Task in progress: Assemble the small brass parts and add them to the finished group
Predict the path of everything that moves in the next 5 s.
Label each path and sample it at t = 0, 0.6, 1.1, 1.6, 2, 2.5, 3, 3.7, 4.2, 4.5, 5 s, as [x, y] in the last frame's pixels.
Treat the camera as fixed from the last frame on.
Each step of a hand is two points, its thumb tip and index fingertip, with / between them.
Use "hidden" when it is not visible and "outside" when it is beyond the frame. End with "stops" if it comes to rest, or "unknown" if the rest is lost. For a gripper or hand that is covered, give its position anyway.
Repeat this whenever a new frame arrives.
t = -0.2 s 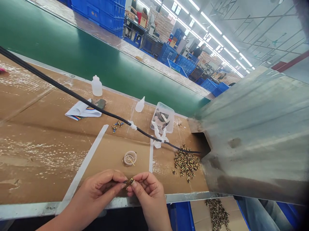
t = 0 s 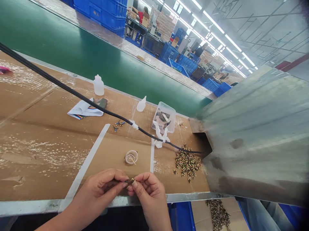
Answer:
small blue-tipped metal part: [127, 182] [127, 182] [128, 183] [128, 183] [128, 185] stops
small brass cap: [132, 181] [131, 182] [130, 183] [131, 183] [131, 184] stops
left hand: [125, 184]/[128, 185] [124, 184]/[130, 183] [125, 184]/[129, 185] [124, 183]/[129, 184] [123, 186]/[127, 188] stops
right hand: [134, 181]/[134, 183] [134, 183]/[132, 187] [133, 184]/[132, 188] [134, 183]/[132, 189] [133, 185]/[131, 189] stops

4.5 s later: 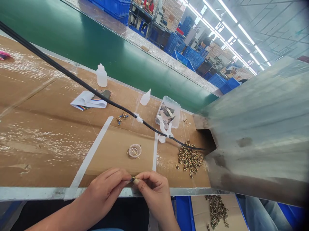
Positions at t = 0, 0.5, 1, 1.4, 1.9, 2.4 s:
small blue-tipped metal part: [131, 180] [132, 179] [133, 179] [133, 179] [133, 177] [127, 171]
small brass cap: [133, 178] [134, 178] [135, 177] [135, 177] [135, 175] [130, 167]
left hand: [124, 180]/[130, 183] [126, 180]/[131, 183] [130, 179]/[131, 181] [128, 179]/[130, 182] [130, 178]/[132, 179] [131, 170]/[128, 179]
right hand: [135, 179]/[133, 183] [135, 179]/[134, 183] [137, 178]/[135, 182] [136, 179]/[134, 182] [137, 178]/[135, 180] [140, 175]/[135, 176]

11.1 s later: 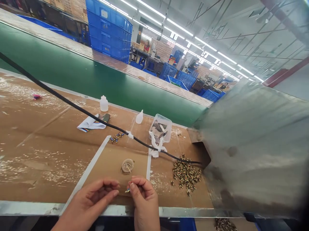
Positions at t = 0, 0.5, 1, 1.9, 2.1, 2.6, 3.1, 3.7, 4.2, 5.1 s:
small blue-tipped metal part: [128, 190] [120, 184] [118, 183] [113, 176] [112, 174] [111, 173] [110, 173] [113, 174] [113, 176] [114, 178]
wooden toothpick: [128, 169] [128, 169] [128, 169] [127, 169] [129, 167] [129, 165] [129, 166] [130, 168] [123, 174] [122, 179]
left hand: [117, 192]/[116, 185] [119, 184]/[118, 186] [117, 184]/[119, 182] [115, 179]/[118, 177] [113, 175]/[116, 176] [113, 173]/[115, 177] [109, 174]/[114, 178] [111, 176]/[116, 174] [112, 177]/[118, 175] [113, 180]/[118, 177]
right hand: [131, 184]/[131, 181] [128, 182]/[125, 183] [124, 184]/[119, 186] [131, 175]/[129, 170] [131, 171]/[128, 169] [133, 167]/[130, 168] [134, 167]/[131, 168] [134, 167]/[131, 170] [134, 170]/[130, 175] [129, 178]/[125, 181]

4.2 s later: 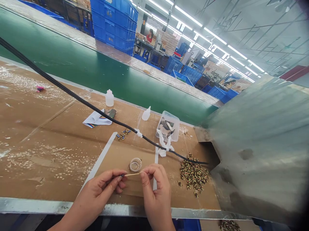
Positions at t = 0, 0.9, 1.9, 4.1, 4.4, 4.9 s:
small blue-tipped metal part: [123, 176] [124, 179] [124, 178] [129, 184] [130, 188] [130, 189]
small brass cap: hidden hidden hidden [180, 182] [156, 189] [134, 188]
wooden toothpick: [133, 175] [132, 179] [139, 166] stops
left hand: [122, 178]/[127, 175] [124, 181]/[127, 176] [126, 181]/[128, 176] [128, 191]/[129, 184] [130, 191]/[131, 189] [127, 192]/[131, 190]
right hand: [146, 173]/[142, 178] [141, 181]/[137, 184] [146, 168]/[144, 170] [183, 184]/[181, 184] [160, 190]/[158, 190] [137, 189]/[134, 190]

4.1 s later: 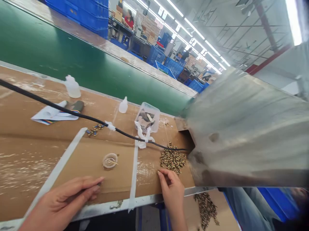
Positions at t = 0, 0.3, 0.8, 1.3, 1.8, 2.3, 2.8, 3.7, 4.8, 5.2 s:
small blue-tipped metal part: [99, 184] [100, 188] [100, 189] [101, 190] [100, 194] [100, 196] [99, 199] [100, 196] [98, 200] [98, 200]
small brass cap: [158, 171] [132, 182] [105, 187] [104, 190] [103, 192] [102, 194] [100, 197] [103, 194] [100, 199] [100, 198]
left hand: [98, 192]/[101, 184] [99, 192]/[102, 189] [95, 193]/[102, 190] [95, 194]/[102, 192] [95, 196]/[102, 196] [92, 198]/[100, 200] [94, 198]/[98, 205] [95, 195]/[98, 202] [92, 199]/[96, 207] [92, 199]/[96, 207]
right hand: [161, 172]/[159, 172] [136, 183]/[134, 183] [108, 188]/[105, 189] [109, 190]/[105, 193] [107, 192]/[104, 197] [106, 196]/[102, 201] [104, 197]/[99, 204] [106, 195]/[103, 201] [105, 198]/[98, 205] [105, 198]/[98, 205]

